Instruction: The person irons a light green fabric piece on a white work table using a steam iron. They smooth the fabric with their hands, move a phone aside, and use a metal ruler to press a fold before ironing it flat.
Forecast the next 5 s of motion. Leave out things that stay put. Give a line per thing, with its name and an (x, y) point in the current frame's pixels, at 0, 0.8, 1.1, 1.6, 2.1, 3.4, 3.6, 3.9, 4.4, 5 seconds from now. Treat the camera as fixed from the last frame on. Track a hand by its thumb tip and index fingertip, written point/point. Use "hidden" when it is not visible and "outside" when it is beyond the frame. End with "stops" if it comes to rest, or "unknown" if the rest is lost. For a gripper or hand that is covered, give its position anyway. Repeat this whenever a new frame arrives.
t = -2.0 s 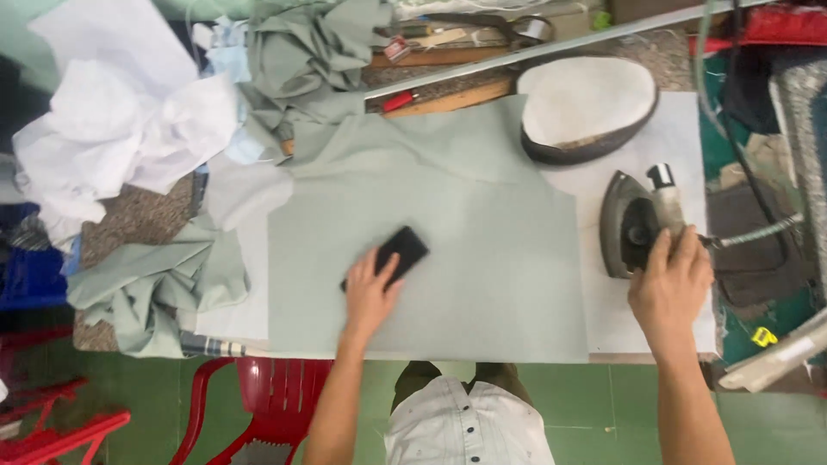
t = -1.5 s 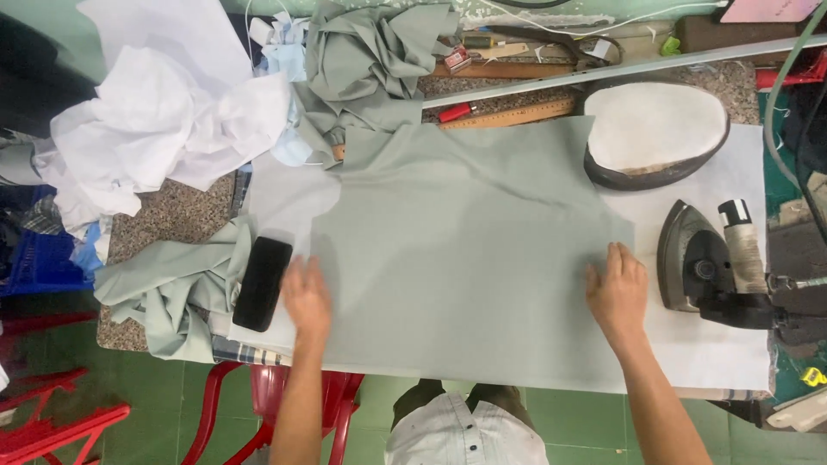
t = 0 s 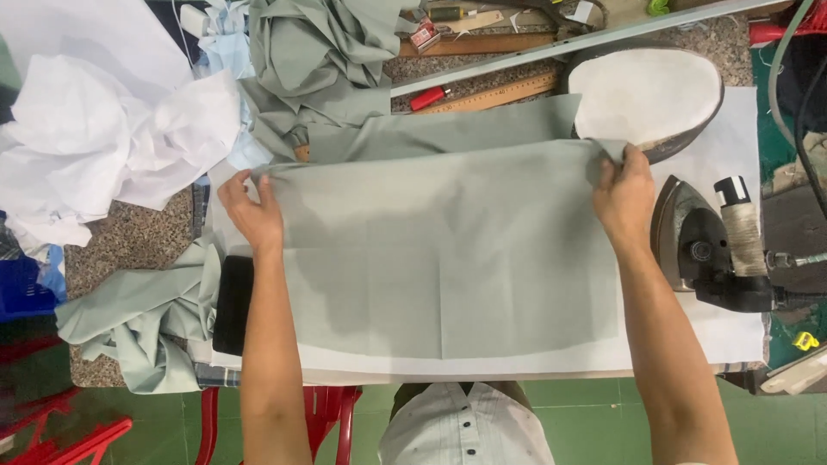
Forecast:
steam iron: (704, 245) (713, 243) (708, 245) (560, 326) (332, 346) (276, 283) (321, 259) (402, 258) (509, 263) (330, 305)
black phone-like block: (234, 305) (234, 305) (234, 305) (234, 305) (234, 305) (235, 335) (262, 278) (309, 248) (316, 246) (228, 417)
left hand: (262, 176)/(248, 170) (474, 307)/(452, 271) (685, 396)/(681, 352) (468, 305)/(442, 275) (256, 357)/(248, 350) (255, 354)/(223, 340) (284, 294)/(255, 276) (323, 268)/(307, 242) (333, 266)/(315, 241) (248, 419)/(219, 409)
right hand: (609, 162)/(625, 148) (701, 276)/(756, 244) (717, 243)/(748, 228) (550, 340)/(557, 303) (300, 363)/(322, 342) (233, 284)/(261, 270) (285, 249)/(315, 246) (375, 247)/(402, 248) (496, 245)/(524, 250) (290, 313)/(315, 295)

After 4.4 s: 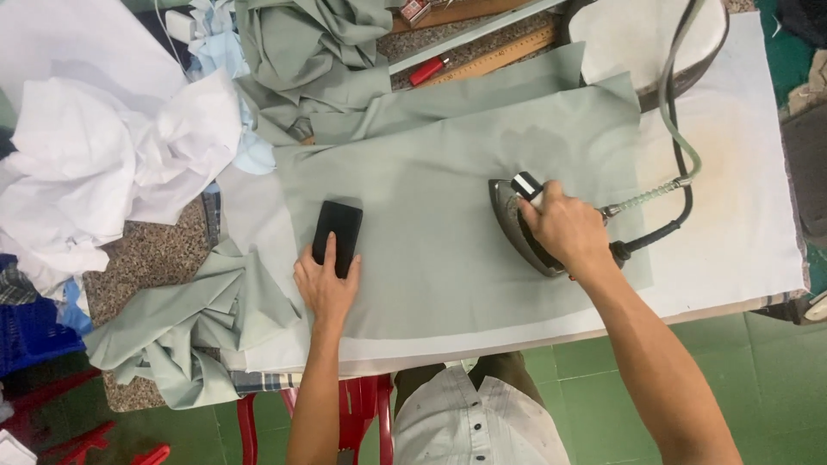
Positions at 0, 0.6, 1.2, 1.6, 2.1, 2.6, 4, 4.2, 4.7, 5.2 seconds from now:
steam iron: (536, 226) (320, 330) (394, 354) (619, 298) (779, 212) (759, 199) (790, 193) (784, 190) (598, 283) (286, 394)
black phone-like block: (336, 238) (285, 412) (329, 313) (448, 286) (646, 281) (344, 294) (268, 299) (268, 299) (268, 299) (261, 288)
left hand: (356, 256)/(334, 233) (293, 422)/(262, 416) (341, 337)/(321, 316) (462, 312)/(457, 284) (648, 306)/(671, 278) (370, 307)/(342, 290) (585, 276)/(557, 236) (711, 345)/(695, 293) (415, 317)/(388, 292) (280, 310)/(243, 294)
right hand: (522, 207)/(551, 209) (322, 307)/(344, 285) (409, 366)/(410, 333) (598, 325)/(595, 296) (747, 175)/(776, 167) (745, 240)/(789, 188) (765, 231)/(804, 193) (758, 169)/(782, 173) (580, 275)/(595, 234) (314, 392)/(319, 354)

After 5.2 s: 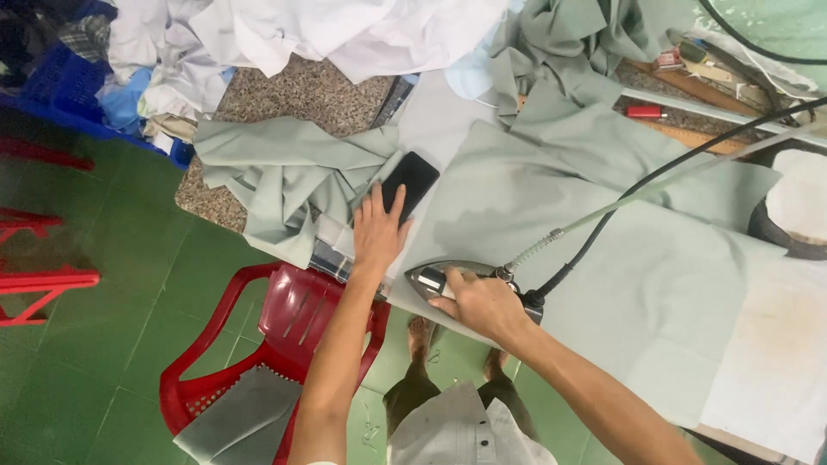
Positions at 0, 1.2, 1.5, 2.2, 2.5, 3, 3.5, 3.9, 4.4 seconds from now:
steam iron: (463, 287) (707, 347) (814, 384) outside outside outside outside stops
black phone-like block: (401, 191) (498, 245) (551, 262) (813, 327) outside stops
light green fabric piece: (594, 258) (594, 258) (594, 258) (594, 258) (594, 258) (594, 258) (582, 272) (570, 293) (445, 363)
left hand: (410, 219)/(400, 184) (513, 273)/(521, 248) (571, 296)/(580, 268) outside (743, 343)/(748, 317) (458, 350)/(462, 338) (515, 358)/(513, 355) (433, 395)/(427, 388) outside
right hand: (436, 304)/(451, 276) (676, 310)/(684, 328) (772, 346)/(778, 360) outside outside outside (578, 352)/(585, 336) (578, 316)/(582, 301) (548, 310)/(540, 283)

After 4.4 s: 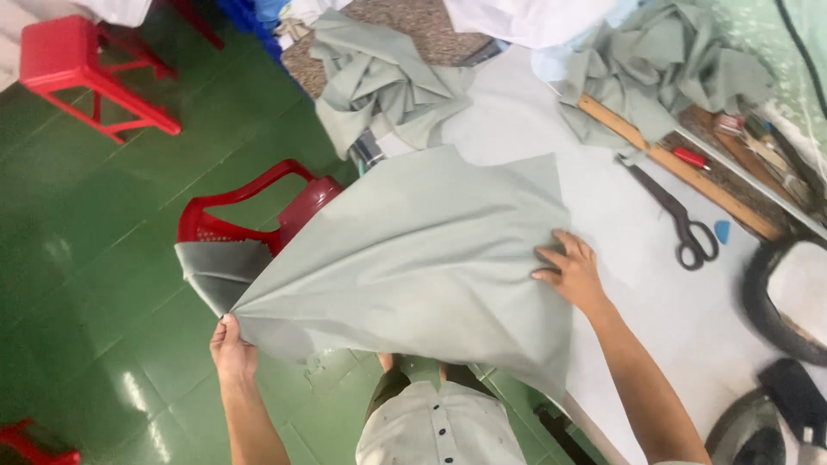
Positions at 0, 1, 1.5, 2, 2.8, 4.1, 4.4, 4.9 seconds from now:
steam iron: (749, 437) hidden hidden hidden outside (755, 450) outside outside
light green fabric piece: (426, 265) (169, 244) (252, 277) stops
left hand: (229, 314)/(236, 316) outside (95, 378)/(110, 384) (245, 297)/(241, 302) (562, 232)/(566, 222) (571, 223)/(575, 193) (570, 225)/(571, 194) (562, 234)/(555, 202)
right hand: (534, 276)/(537, 251) (230, 140)/(232, 137) (335, 261)/(334, 253) (363, 259)/(369, 253) outside (738, 433)/(743, 456) (728, 454)/outside outside

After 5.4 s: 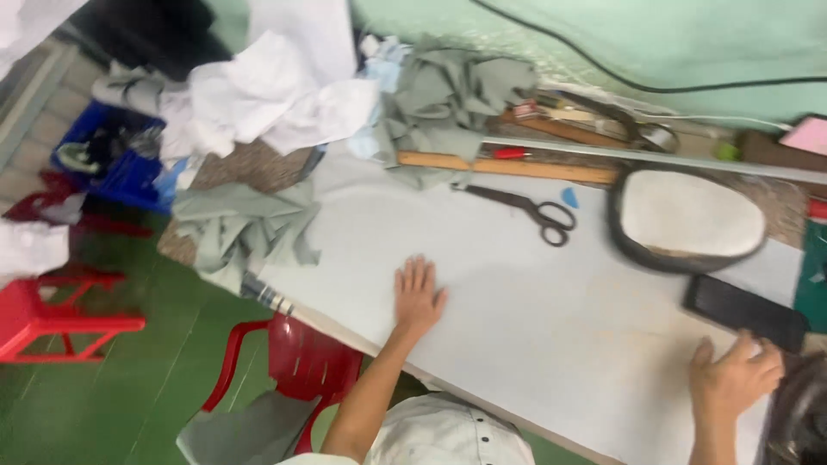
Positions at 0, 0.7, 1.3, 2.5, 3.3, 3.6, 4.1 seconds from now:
light green fabric piece: (246, 230) (331, 259) (493, 341) (511, 266) (503, 269) (502, 272) (507, 276)
left hand: (446, 290)/(430, 263) (432, 279)/(438, 277) (396, 310)/(393, 294) (304, 233)/(307, 231) (342, 288)/(352, 270) stops
right hand: (708, 342)/(742, 335) (491, 308)/(489, 281) (620, 367)/(642, 360) (748, 414)/(746, 420) (652, 418)/(646, 378) (641, 412)/(632, 391) (669, 429)/(661, 413)

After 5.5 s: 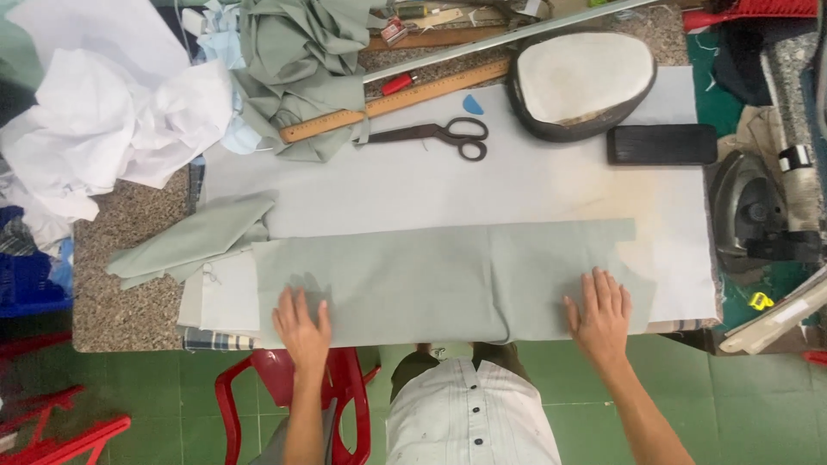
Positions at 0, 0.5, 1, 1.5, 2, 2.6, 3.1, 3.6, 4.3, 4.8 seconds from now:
steam iron: (756, 213) (756, 213) (756, 213) (760, 208) (737, 230) (352, 296) (273, 274) (426, 272) (765, 233) (766, 202)
light green fabric piece: (446, 284) (463, 287) (437, 287) stops
left hand: (323, 300)/(304, 288) (325, 329)/(303, 304) (322, 332)/(296, 304) (556, 303)/(533, 267) (546, 304)/(525, 267) (239, 311)/(215, 302) (239, 313)/(204, 306) (368, 270)/(340, 243) (390, 262)/(360, 240) (495, 275)/(475, 243)
right hand: (566, 297)/(585, 276) (577, 323)/(606, 299) (627, 314)/(649, 298) (795, 230)/(808, 224) (737, 217)/(764, 219) (302, 309)/(330, 293) (207, 283)/(237, 265) (398, 261)/(424, 265) (794, 189)/(807, 212) (761, 230)/(826, 195)

